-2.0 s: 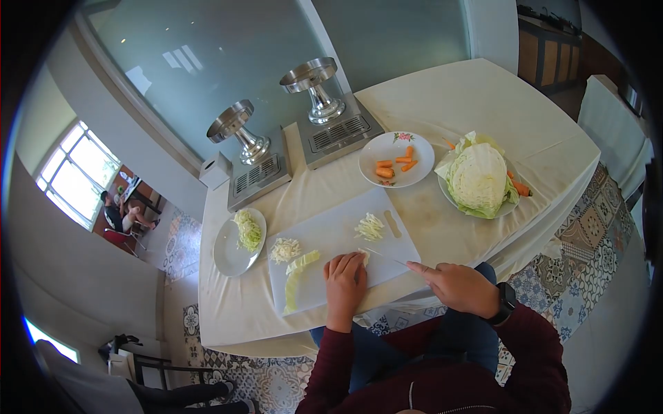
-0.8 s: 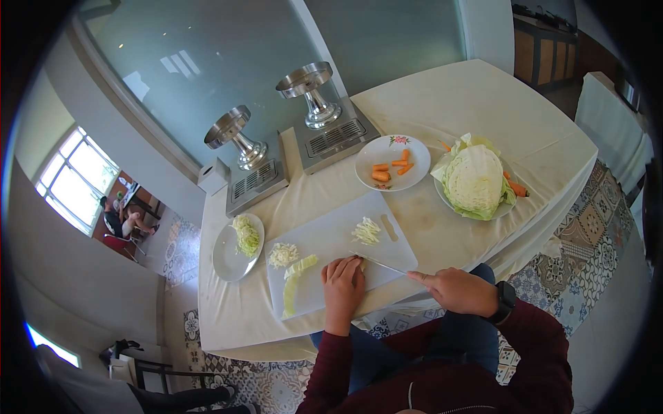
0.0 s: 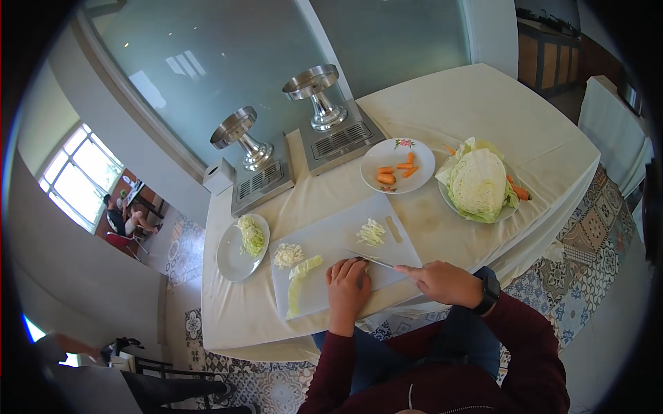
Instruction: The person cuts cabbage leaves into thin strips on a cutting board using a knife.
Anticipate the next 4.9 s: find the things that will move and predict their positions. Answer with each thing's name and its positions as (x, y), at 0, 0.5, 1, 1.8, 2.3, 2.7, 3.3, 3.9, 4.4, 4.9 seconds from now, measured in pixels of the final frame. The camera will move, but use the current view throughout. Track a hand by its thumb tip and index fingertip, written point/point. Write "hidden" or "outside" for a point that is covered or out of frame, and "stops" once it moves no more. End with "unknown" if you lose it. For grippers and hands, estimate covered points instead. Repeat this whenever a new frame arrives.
kitchen knife with white handle: (390, 266) (392, 266) (389, 269) (401, 274) (375, 264) (389, 267) (389, 271) (399, 274) (393, 272) (384, 270)
right hand: (418, 283)/(398, 267) (423, 285)/(403, 266) (422, 292)/(401, 272) (432, 294)/(411, 274) (407, 284)/(388, 266) (423, 287)/(402, 270) (420, 290)/(401, 272) (431, 293)/(411, 273) (422, 292)/(401, 270) (417, 291)/(396, 271)

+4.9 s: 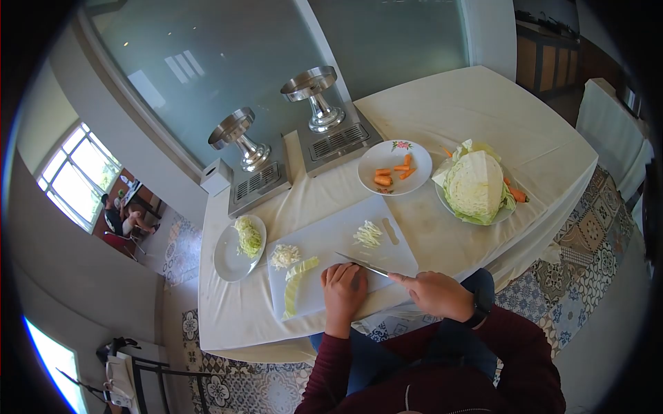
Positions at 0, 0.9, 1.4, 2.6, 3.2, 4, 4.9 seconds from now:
kitchen knife with white handle: (380, 271) (400, 268) (444, 283) (438, 267) (393, 275) (404, 280) (395, 278)
left hand: (360, 274)/(357, 268) (371, 261)/(370, 256) (364, 251)/(362, 248) (352, 274)/(354, 266) (361, 279)/(362, 269) stops
right hand: (413, 293)/(393, 273) (420, 286)/(399, 275) (475, 299)/(465, 286) (467, 282)/(451, 269) (423, 294)/(404, 276) (436, 302)/(418, 282) (425, 298)/(409, 279)

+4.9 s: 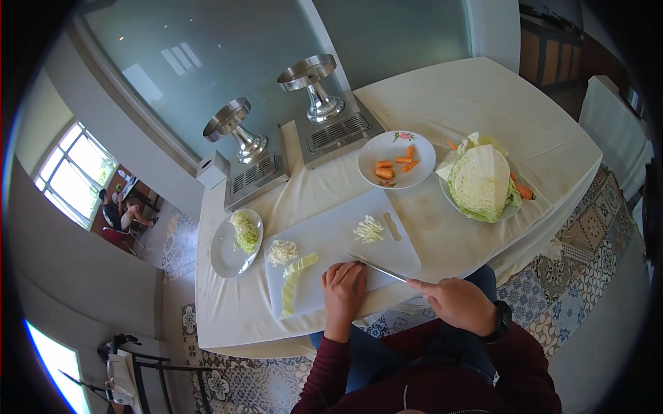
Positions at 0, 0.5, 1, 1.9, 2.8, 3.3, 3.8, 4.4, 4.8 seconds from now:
kitchen knife with white handle: (398, 277) (405, 279) (404, 284) (384, 274) (401, 275) (396, 280) (403, 283) (386, 276) (397, 279)
right hand: (429, 299)/(412, 279) (434, 304)/(418, 283) (432, 307)/(416, 287) (416, 294)/(395, 278) (430, 298)/(413, 279) (426, 303)/(408, 285) (433, 302)/(415, 286) (418, 296)/(396, 279) (430, 299)/(411, 283)

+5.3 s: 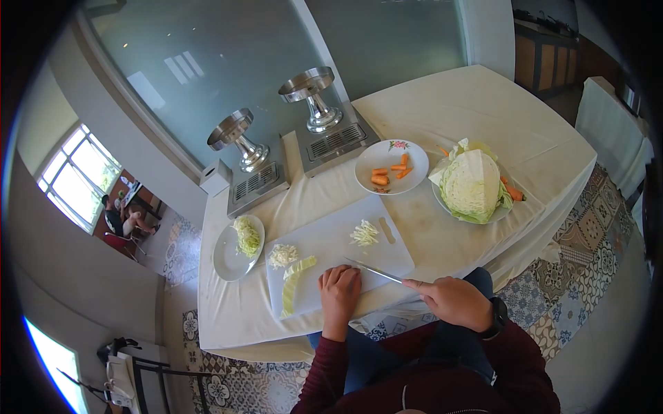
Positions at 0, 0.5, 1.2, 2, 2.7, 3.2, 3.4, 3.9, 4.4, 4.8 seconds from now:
kitchen knife with white handle: (394, 278) (398, 284) (385, 277) (391, 279) (386, 278) (391, 267) (401, 264) (406, 272) (438, 266) (425, 250)
left hand: (357, 277)/(356, 272) (356, 276)/(355, 272) (357, 276)/(354, 272) (355, 277)/(354, 271) (357, 276)/(355, 273) (357, 271)/(356, 265) (350, 258)/(349, 254) (360, 243)/(361, 242) (358, 261)/(354, 244) (367, 253)/(357, 230)
right hand: (423, 299)/(406, 281) (427, 302)/(409, 286) (417, 296)/(396, 281) (421, 300)/(404, 283) (413, 295)/(392, 280) (418, 287)/(402, 275) (425, 284)/(411, 271) (430, 293)/(417, 279) (458, 285)/(449, 267) (444, 262)/(433, 246)

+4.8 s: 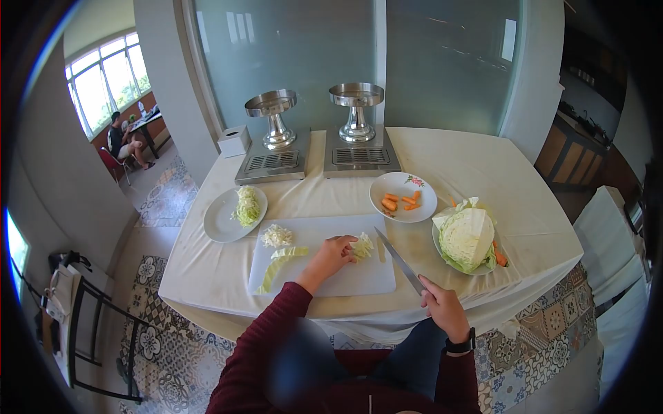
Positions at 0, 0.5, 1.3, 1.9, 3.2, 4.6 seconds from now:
kitchen knife with white handle: (411, 276) (407, 269) (397, 275) (322, 249) (315, 220) (379, 288)
pile of thin cabbage strips: (362, 246) (361, 248) (358, 249) (281, 234) stops
left hand: (357, 263)/(356, 240) (353, 266)/(360, 233) (354, 257)/(361, 241) (281, 239)/(283, 225) (278, 231)/(275, 231) (342, 258)/(342, 253)
right hand: (425, 293)/(419, 276) (421, 273)/(409, 260) (412, 276)/(398, 265) (332, 247)/(318, 239) (338, 240)/(326, 231) (394, 293)/(384, 281)

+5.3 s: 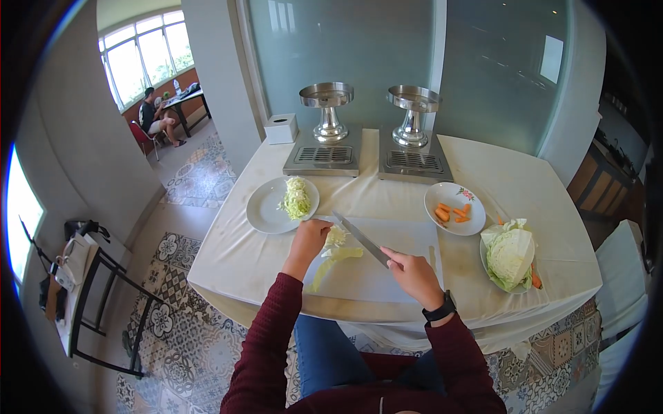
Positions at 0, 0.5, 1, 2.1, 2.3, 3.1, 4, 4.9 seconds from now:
kitchen knife with white handle: (377, 252) (376, 254) (389, 269) (410, 284) (410, 285) (423, 294) (437, 292) (402, 281)
left hand: (330, 230)/(330, 225) (313, 228)/(316, 223) (301, 247)/(300, 243) (299, 229)/(296, 230) (311, 230)/(308, 231) (311, 254)/(303, 257) (369, 256)/(374, 247) (310, 271)/(312, 264)
right hand: (392, 263)/(384, 249) (390, 265)/(384, 249) (405, 284)/(399, 268) (427, 302)/(421, 285) (426, 302)/(421, 285) (437, 310)/(432, 293) (446, 304)/(443, 287) (409, 290)/(406, 272)

